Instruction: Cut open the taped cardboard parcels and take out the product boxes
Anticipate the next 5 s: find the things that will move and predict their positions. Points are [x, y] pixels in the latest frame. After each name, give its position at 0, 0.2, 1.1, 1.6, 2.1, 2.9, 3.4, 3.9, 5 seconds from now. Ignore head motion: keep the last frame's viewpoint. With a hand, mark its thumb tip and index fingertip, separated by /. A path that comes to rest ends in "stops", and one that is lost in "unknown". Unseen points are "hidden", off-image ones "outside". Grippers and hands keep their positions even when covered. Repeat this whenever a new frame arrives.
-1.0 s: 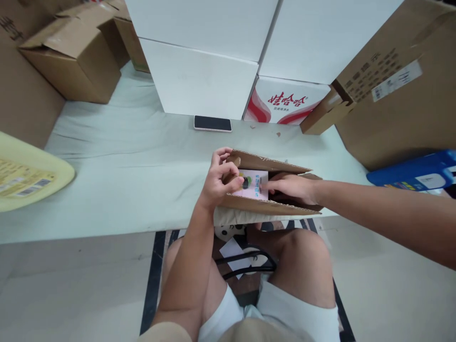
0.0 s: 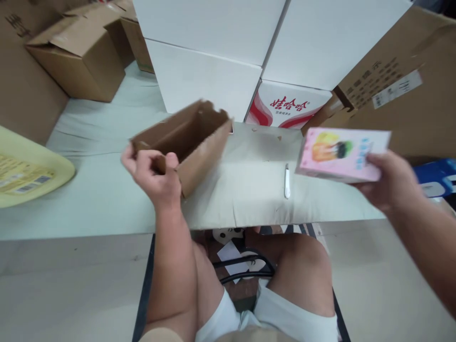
brown cardboard carton with notched flaps: [197, 155] [162, 139] [162, 139] [162, 139] [162, 139] [162, 139] [162, 139] [162, 139] hidden
pink product box: [343, 155] [276, 172] [272, 168] [306, 91] [371, 78] [328, 154] [319, 122] [309, 120] [309, 120]
right hand: [353, 152]/[353, 157] [279, 175]/[294, 170] [266, 186]/[288, 157] [304, 116]/[289, 105] unknown

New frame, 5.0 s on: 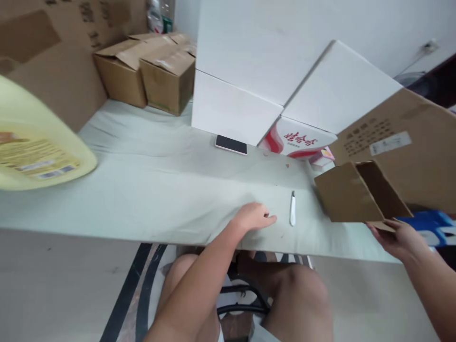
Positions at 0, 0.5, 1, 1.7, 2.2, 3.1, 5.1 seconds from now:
brown cardboard carton with notched flaps: hidden [347, 170] [334, 150] stops
brown cardboard carton with black and green print: [168, 79] [168, 79] [168, 79] [168, 79] [160, 84] [225, 172] [297, 209]
left hand: [275, 219]/[260, 223] [275, 211]/[264, 214] [280, 207]/[267, 210] [262, 200]/[243, 208] [232, 180]/[212, 189] [168, 168]/[160, 156] [276, 200]/[267, 183]

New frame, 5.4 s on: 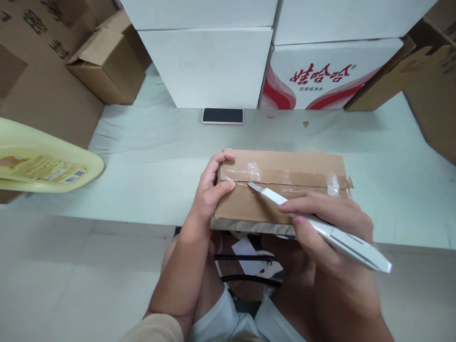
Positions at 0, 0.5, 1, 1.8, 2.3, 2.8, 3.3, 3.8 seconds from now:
white utility knife: [321, 226] [417, 245] [430, 204] [349, 173] hidden hidden hidden hidden
brown cardboard carton with black and green print: [281, 187] [285, 187] [289, 184] [285, 182] [291, 201] [297, 202] [304, 209] [262, 229]
white product box with chocolate pictures: hidden hidden hidden hidden [274, 208] [274, 208] [274, 208] [253, 193]
left hand: [235, 183]/[233, 160] [233, 179]/[231, 157] [234, 175]/[228, 157] [221, 174]/[215, 159] [231, 164]/[209, 181] [240, 184]/[240, 182] [240, 206]/[239, 209] [179, 204]/[206, 198]
right hand: [293, 213]/[279, 216] [367, 212]/[352, 218] [421, 198]/[410, 200] [334, 174]/[337, 171] [354, 185]/[346, 190] [364, 214]/[317, 209] unknown

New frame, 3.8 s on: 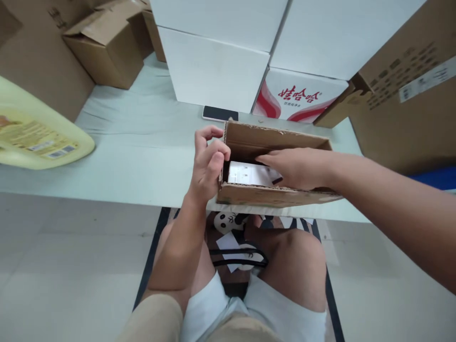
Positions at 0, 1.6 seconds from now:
brown cardboard carton with black and green print: [276, 166] [186, 130]
white product box with chocolate pictures: [251, 175] [288, 126]
left hand: [217, 159]/[226, 165] [216, 178]/[216, 163]
right hand: [267, 188]/[254, 167] [294, 146]/[286, 134]

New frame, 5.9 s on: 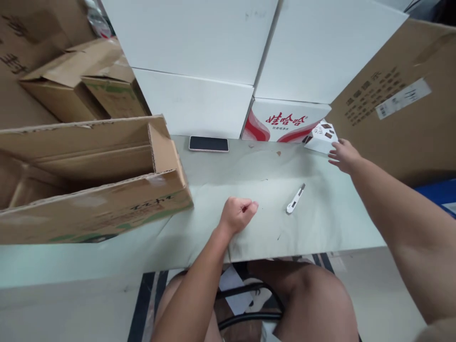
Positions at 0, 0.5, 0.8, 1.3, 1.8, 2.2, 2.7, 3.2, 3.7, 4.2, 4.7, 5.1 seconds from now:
brown cardboard carton with black and green print: [89, 181] [89, 181] [89, 181] [89, 181] [83, 197] [156, 155] [377, 168] [351, 137] [334, 126] [328, 127] stops
white product box with chocolate pictures: [321, 138] [321, 131] [318, 131] [320, 129] [320, 129] [320, 129] [320, 129] hidden hidden hidden hidden hidden
left hand: [256, 203]/[240, 215] [253, 199]/[240, 205] [254, 202]/[243, 207] [254, 209]/[238, 218] [244, 212]/[224, 225] [268, 229]/[248, 239] [270, 224]/[253, 230] [266, 213]/[251, 218] [265, 214]/[251, 218] [259, 213]/[241, 221] [216, 202]/[196, 218] [195, 193]/[174, 207]
right hand: [329, 143]/[335, 139] [306, 147]/[320, 133] [305, 144]/[314, 132] [274, 131]/[272, 126] [166, 150]/[166, 155] [248, 157]/[238, 158] [429, 206]/[432, 190] [390, 156]/[376, 150] [365, 121]/[340, 129] [300, 132]/[290, 142] [112, 123]/[109, 122] [112, 85]/[115, 92]

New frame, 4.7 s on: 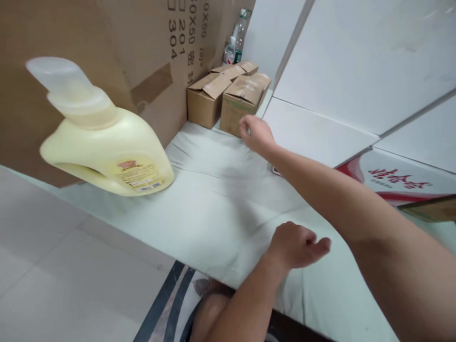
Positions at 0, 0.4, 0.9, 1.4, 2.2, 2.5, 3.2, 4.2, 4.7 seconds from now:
white utility knife: [385, 273] [385, 273] [385, 273] [381, 285] [426, 298] outside outside outside outside
taped cardboard carton with red stamp print: [244, 103] [240, 106] [240, 137] [372, 258] [387, 271] [405, 282] [398, 280] [402, 282] [404, 282]
left hand: [328, 243]/[301, 250] [306, 222]/[281, 227] [236, 195]/[240, 207] [327, 241]/[322, 206] [372, 274]/[339, 217] [375, 270]/[354, 229] [361, 266]/[345, 229] [364, 268]/[346, 231] [368, 271]/[348, 233]
right hand: [242, 129]/[237, 127] [245, 98]/[242, 103] [269, 138]/[266, 141] [374, 277]/[372, 275] [454, 320]/[442, 294] outside outside outside outside

